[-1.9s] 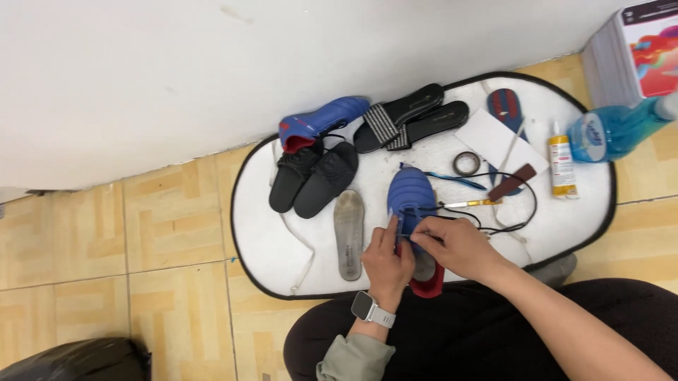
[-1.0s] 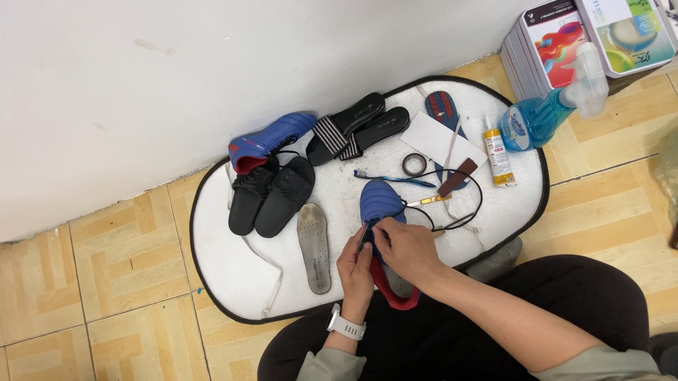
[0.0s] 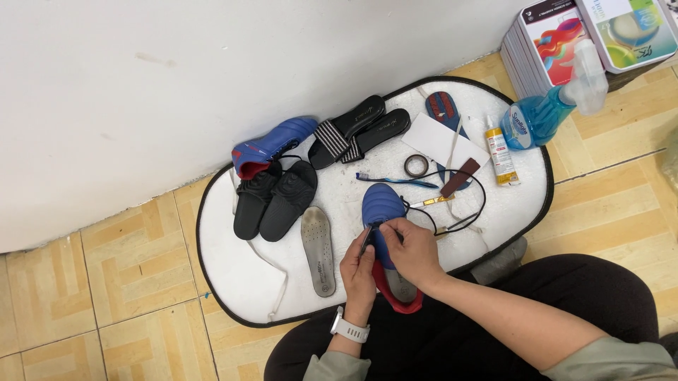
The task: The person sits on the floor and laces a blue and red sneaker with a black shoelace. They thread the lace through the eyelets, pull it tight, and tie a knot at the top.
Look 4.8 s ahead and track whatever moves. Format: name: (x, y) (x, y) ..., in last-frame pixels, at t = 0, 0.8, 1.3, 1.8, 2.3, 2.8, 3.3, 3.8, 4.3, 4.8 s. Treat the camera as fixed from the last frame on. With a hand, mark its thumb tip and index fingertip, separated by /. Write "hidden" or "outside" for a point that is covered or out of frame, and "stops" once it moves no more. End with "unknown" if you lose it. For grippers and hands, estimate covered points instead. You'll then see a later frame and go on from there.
blue and red sneaker: (385, 233) (384, 227) (375, 238) (372, 248) (375, 254) (378, 247) stops
black shoelace: (415, 210) (415, 209) (378, 226) (364, 237) (354, 259) (347, 242) (348, 236) (343, 246) (335, 271) (332, 266)
wooden-handled blade tool: hidden hidden (387, 221) (387, 221) (387, 221) (387, 221) (395, 229) (421, 196) (432, 197) (432, 197)
left hand: (370, 247)/(369, 228) (379, 248)/(366, 226) (350, 232)/(354, 234) (318, 247)/(325, 243) (130, 362)/(113, 373) (228, 305)/(232, 311) (281, 274)/(287, 276) (208, 317)/(214, 328) (174, 361)/(182, 363) outside
right hand: (383, 226)/(381, 232) (378, 226)/(376, 230) (400, 255)/(399, 240) (395, 264)/(400, 265) (398, 267)/(404, 269) (395, 255)/(399, 254) (408, 239)/(401, 226) (443, 191)/(426, 192) (386, 262)/(396, 255) (401, 263)/(401, 251)

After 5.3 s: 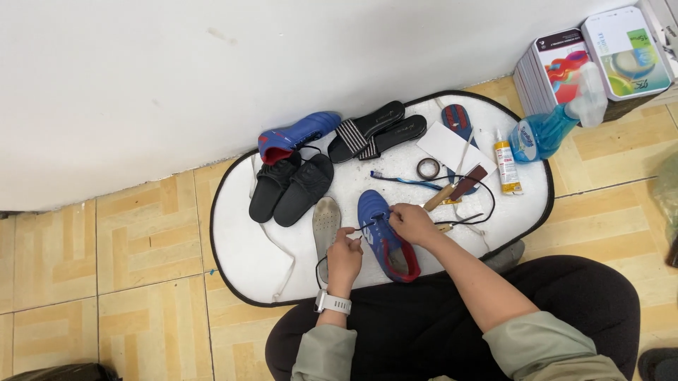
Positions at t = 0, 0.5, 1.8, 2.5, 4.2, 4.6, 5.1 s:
black shoelace: (371, 223) (372, 223) (383, 216) (382, 220) (432, 226) (396, 210) (416, 201)
left hand: (354, 239)/(352, 233) (367, 242)/(358, 232) (382, 228)/(383, 228) (384, 227)/(384, 226) (379, 247)/(365, 237) (371, 240)/(364, 228) (371, 238)/(365, 228)
right hand: (391, 212)/(392, 218) (389, 211)/(390, 221) (400, 226)/(393, 220) (394, 231)/(389, 224) (578, 211)/(590, 212) (402, 211)/(403, 208) (476, 209)/(496, 228)

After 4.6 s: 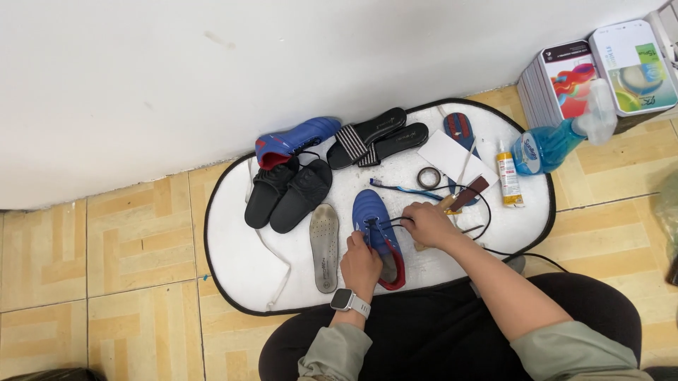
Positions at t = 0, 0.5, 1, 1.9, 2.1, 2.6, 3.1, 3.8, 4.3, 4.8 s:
black shoelace: (396, 221) (422, 224) (426, 226) (429, 229) (429, 229) (430, 228) (431, 228) (366, 240) (364, 244) (377, 230)
left hand: (371, 251)/(363, 238) (370, 249)/(364, 238) (372, 246)/(363, 236) (368, 243)/(366, 233) (367, 243)/(366, 233) (367, 238)/(367, 231) (362, 233)/(367, 233) (179, 294)/(188, 292) (222, 285)/(221, 292) (366, 234)/(370, 234)
right hand: (403, 222)/(404, 219) (486, 237)/(506, 257) unknown

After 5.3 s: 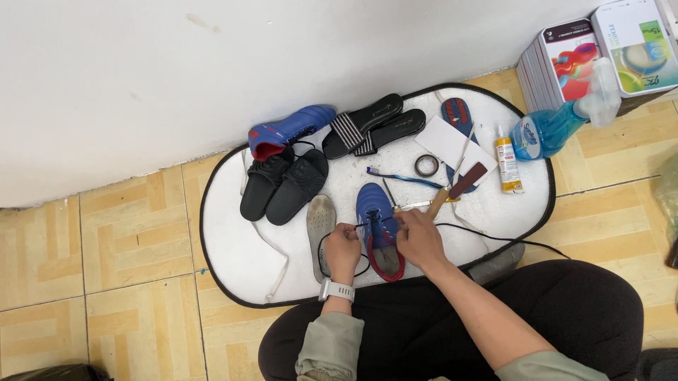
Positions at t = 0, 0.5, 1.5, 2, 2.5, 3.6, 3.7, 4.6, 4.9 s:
black shoelace: (369, 222) (375, 220) (371, 219) (372, 221) (371, 220) (334, 237) (327, 239) (327, 236) (338, 237)
left hand: (350, 231)/(352, 228) (353, 241)/(357, 232) (363, 235)/(363, 229) (364, 236)/(368, 231) (365, 236)/(367, 231) (201, 287)/(210, 283) (164, 314)/(174, 309) (87, 278)/(45, 276) (299, 230)/(299, 224)
right hand: (401, 231)/(394, 216) (434, 211)/(420, 216) (375, 225)/(375, 232) (377, 231)/(385, 240) (375, 227)/(380, 236) (398, 240)/(405, 246) (396, 241)/(404, 245) (389, 246)/(398, 246) (388, 244)/(392, 235)

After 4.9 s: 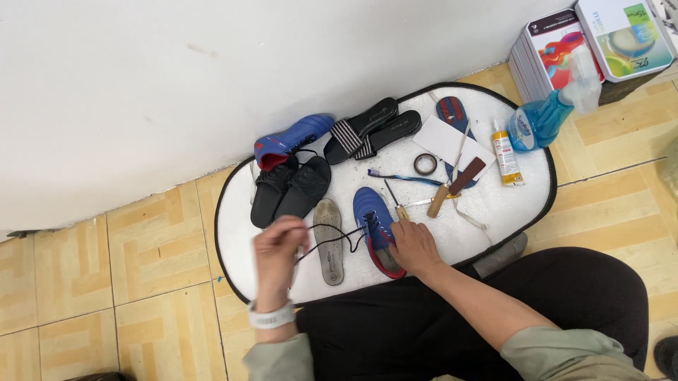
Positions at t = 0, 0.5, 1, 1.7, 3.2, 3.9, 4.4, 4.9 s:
black shoelace: (337, 236) (332, 230) (333, 232) (351, 228) (366, 232) (370, 231) (374, 231) (379, 219)
left hand: (301, 231)/(300, 225) (376, 230)/(377, 229) (382, 231)/(381, 232) (372, 243)/(348, 226) (359, 243)/(363, 241) (322, 249)/(325, 260) (316, 246)/(319, 249) (247, 304)/(274, 291)
right hand: (392, 242)/(395, 233) (394, 232)/(390, 225) (393, 231)/(390, 226) (396, 218)/(399, 221) (380, 239)/(381, 231) (398, 227)/(402, 233) (401, 217)/(406, 226) (418, 210)/(422, 204)

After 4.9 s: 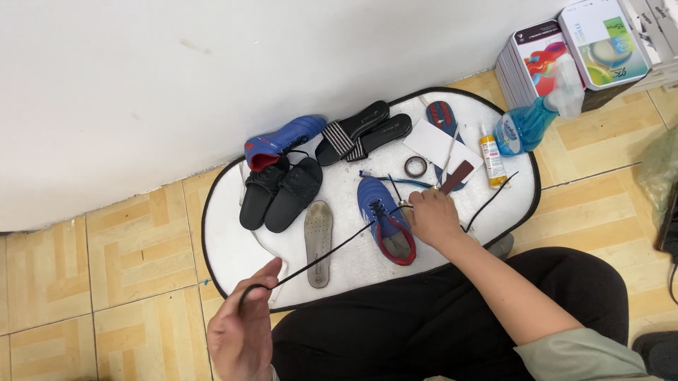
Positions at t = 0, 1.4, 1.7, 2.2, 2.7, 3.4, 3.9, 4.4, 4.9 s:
black shoelace: (373, 221) (383, 214) (383, 213) (384, 217) (425, 221) (410, 213) (409, 212) (409, 215) (396, 218)
left hand: (240, 310)/(268, 296) (389, 225)/(389, 226) (389, 225)/(390, 225) (385, 235)/(358, 215) (376, 237)/(348, 228) (384, 238)/(370, 230) (381, 234)/(374, 229) (383, 237)/(376, 229) (367, 240)/(365, 233)
right hand: (409, 212)/(413, 207) (402, 221)/(396, 217) (400, 220)/(395, 218) (406, 216)/(406, 216) (581, 218)/(573, 222) (421, 205)/(413, 196) (431, 188)/(453, 214) (502, 218)/(464, 228) (420, 222)/(402, 218)

